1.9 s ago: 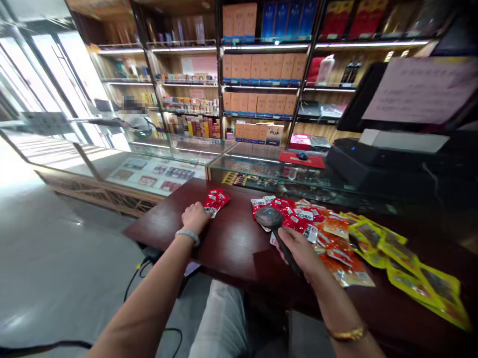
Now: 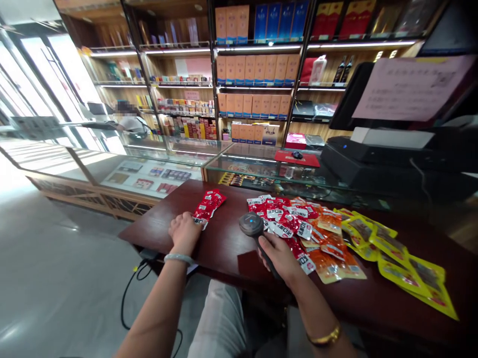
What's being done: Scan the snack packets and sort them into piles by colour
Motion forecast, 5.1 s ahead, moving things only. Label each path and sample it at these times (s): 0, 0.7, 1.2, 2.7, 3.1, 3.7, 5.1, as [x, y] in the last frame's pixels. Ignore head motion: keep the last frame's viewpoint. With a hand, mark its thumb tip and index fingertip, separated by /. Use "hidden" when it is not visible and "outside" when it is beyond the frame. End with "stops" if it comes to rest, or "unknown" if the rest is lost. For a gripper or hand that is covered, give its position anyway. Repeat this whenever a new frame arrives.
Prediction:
black handheld barcode scanner: [256, 233] [318, 240] [271, 241] [294, 231] [332, 239] [261, 247] [248, 268]
red and white snack packet: hidden hidden [242, 225] [201, 221] [201, 221] [201, 221] hidden
red and white snack packet: hidden hidden hidden hidden [297, 212] [243, 215] [210, 220]
left hand: [203, 220]/[190, 215] [292, 233]/[281, 222] [244, 231]/[235, 224] [279, 232]/[277, 223] [302, 233]/[301, 216] [235, 211]/[237, 216] [216, 236]/[217, 223]
right hand: [259, 236]/[258, 244] [321, 241]/[317, 253] [277, 243]/[270, 261] [296, 237]/[290, 241] [333, 242]/[326, 251] [263, 250]/[263, 261] [247, 273]/[250, 283]

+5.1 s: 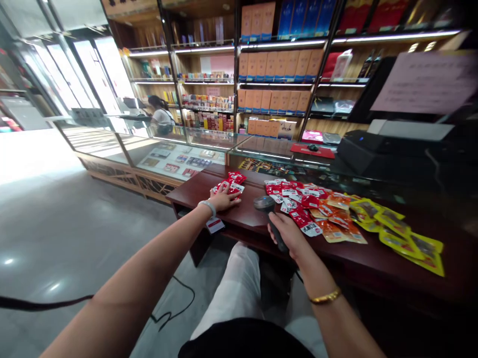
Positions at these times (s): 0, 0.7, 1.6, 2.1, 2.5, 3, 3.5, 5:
black handheld barcode scanner: [268, 211] [330, 213] [288, 204] [277, 202] [289, 202] [283, 191] [261, 190] [295, 200]
red and white snack packet: [306, 224] [306, 221] [270, 212] [230, 186] [230, 188] hidden hidden hidden
red and white snack packet: hidden hidden hidden hidden [271, 183] [259, 179] [234, 181] [231, 176]
left hand: [239, 199]/[239, 192] [314, 219]/[295, 207] [268, 211]/[266, 202] [236, 186]/[229, 178] [275, 185]/[262, 184] [255, 181]/[254, 183] [230, 177]/[228, 181] [276, 199]/[270, 195]
right hand: [268, 212]/[269, 222] [331, 214]/[325, 225] [292, 206]/[289, 216] [278, 203]/[276, 210] [291, 202]/[287, 207] [285, 190]/[283, 201] [263, 189]/[262, 200] [296, 198]/[294, 209]

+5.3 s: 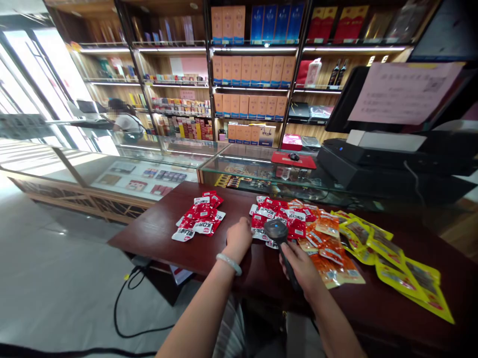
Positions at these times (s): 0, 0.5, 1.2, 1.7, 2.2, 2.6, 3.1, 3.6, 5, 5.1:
black handheld barcode scanner: [279, 240] [265, 241] [251, 231] [294, 241] [307, 247] [286, 230] [259, 224] [240, 221] [253, 240] [254, 238]
red and white snack packet: [258, 230] [237, 239] [200, 217] [202, 216] [202, 216] [202, 216] [202, 216] hidden hidden hidden
red and white snack packet: hidden hidden hidden hidden [269, 207] [254, 216] [237, 227] [213, 219] hidden hidden
red and white snack packet: hidden hidden hidden hidden hidden hidden hidden [234, 231] [229, 215] [225, 210]
left hand: [250, 232]/[248, 225] [223, 238]/[225, 240] [192, 222]/[192, 221] [255, 224]/[252, 220] [271, 209]/[258, 205] [254, 222]/[245, 216] [233, 228]/[229, 229] [212, 222]/[208, 225] [225, 215]/[224, 218] [219, 213]/[216, 213]
right hand: [281, 242]/[279, 250] [267, 242]/[268, 255] [253, 234]/[255, 245] [297, 242]/[295, 254] [312, 249]/[307, 260] [289, 231]/[286, 242] [260, 225]/[259, 235] [241, 220]/[243, 233] [255, 241]/[256, 253] [257, 241]/[258, 252]

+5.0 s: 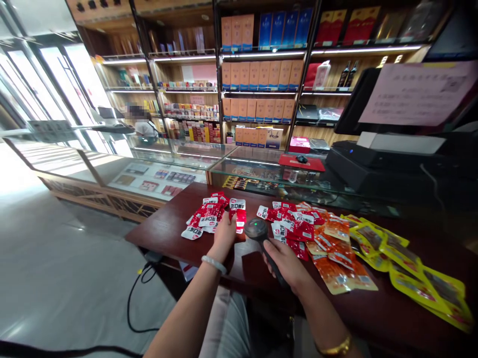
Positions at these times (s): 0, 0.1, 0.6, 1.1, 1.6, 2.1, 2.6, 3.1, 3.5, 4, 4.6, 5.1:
black handheld barcode scanner: [261, 239] [262, 237] [277, 240] [294, 242] [282, 238] [274, 242] [304, 247] [312, 252] [292, 245] [271, 248] [318, 253] [307, 253]
red and white snack packet: [267, 214] [267, 214] [267, 214] [275, 213] [257, 224] [214, 207] hidden hidden hidden hidden hidden hidden
red and white snack packet: hidden hidden hidden hidden hidden hidden [292, 226] [294, 231] [270, 230] [235, 223] [245, 238] [245, 238]
red and white snack packet: hidden hidden hidden hidden hidden hidden hidden hidden hidden [291, 245] [295, 247] [271, 238]
left hand: [233, 215]/[232, 218] [227, 212]/[225, 212] [252, 225]/[246, 213] [271, 219]/[270, 207] [257, 234]/[250, 224] [226, 220]/[218, 204] [278, 230]/[271, 219] [276, 238]/[268, 224] [253, 238]/[245, 225] [230, 230]/[218, 215] [291, 256]/[282, 238] [266, 245]/[261, 237]
right hand: [263, 240]/[264, 252] [265, 240]/[266, 251] [280, 243]/[277, 251] [297, 244]/[292, 250] [287, 242]/[284, 255] [277, 244]/[277, 256] [308, 252]/[302, 260] [316, 255]/[311, 265] [297, 250]/[293, 263] [274, 251]/[273, 263] [321, 257]/[317, 266] [313, 259]/[308, 271]

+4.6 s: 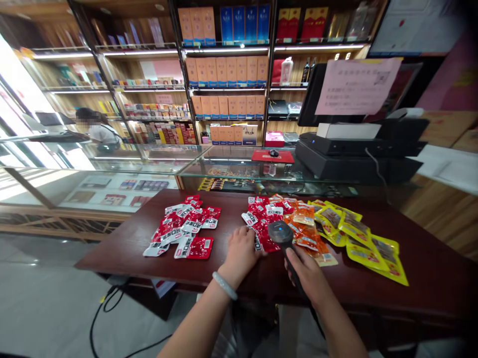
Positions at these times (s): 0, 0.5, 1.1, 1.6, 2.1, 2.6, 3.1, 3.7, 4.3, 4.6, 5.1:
black handheld barcode scanner: [284, 244] [272, 246] [248, 243] [274, 239] [261, 226] [243, 228] [279, 230] [259, 232] [232, 224] [243, 224] [295, 232]
red and white snack packet: [264, 242] [241, 237] [221, 236] [207, 234] [207, 234] hidden hidden hidden hidden hidden hidden
red and white snack packet: hidden hidden hidden [255, 210] [239, 219] [193, 215] hidden hidden hidden hidden hidden
red and white snack packet: hidden hidden hidden hidden hidden hidden [256, 232] [235, 224] [205, 218] hidden hidden
left hand: [263, 250]/[254, 235] [239, 244]/[233, 237] [207, 228]/[193, 214] [257, 218]/[250, 209] [242, 226]/[234, 222] [202, 221]/[192, 216] [255, 230]/[242, 218] [237, 233]/[228, 224] [208, 223]/[196, 218] [208, 213]/[195, 201] [275, 224]/[264, 221]
right hand: [285, 247]/[284, 256] [276, 251]/[275, 263] [251, 247]/[249, 256] [277, 244]/[272, 249] [264, 227]/[263, 240] [245, 231]/[246, 243] [281, 232]/[281, 244] [262, 234]/[263, 246] [233, 225]/[235, 236] [244, 228]/[244, 237] [295, 233]/[295, 244]

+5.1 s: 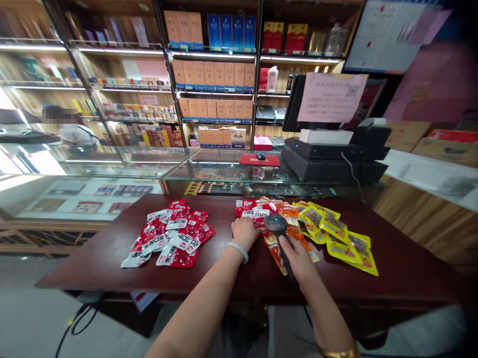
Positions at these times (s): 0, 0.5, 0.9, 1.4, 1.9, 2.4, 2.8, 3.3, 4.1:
black handheld barcode scanner: [279, 234] [245, 235] [211, 233] [251, 216] [269, 215] [247, 193] [244, 198] [251, 197] [251, 203]
red and white snack packet: [256, 220] [223, 211] [191, 210] [200, 210] [209, 210] [209, 210] [209, 210] [209, 210] hidden
red and white snack packet: hidden hidden hidden hidden [245, 206] [231, 203] [224, 203] hidden hidden
left hand: [261, 227]/[251, 224] [215, 214]/[214, 217] [182, 216]/[180, 217] [222, 208]/[216, 204] [249, 214]/[239, 208] [231, 210]/[225, 207] [225, 207]/[218, 206] [205, 203]/[193, 193] [230, 210]/[230, 211]
right hand: [279, 234]/[279, 245] [248, 239]/[248, 250] [212, 233]/[215, 245] [251, 217]/[251, 227] [270, 215]/[270, 226] [248, 194]/[251, 205] [247, 198]/[249, 209] [252, 197]/[255, 209] [249, 202]/[252, 212]

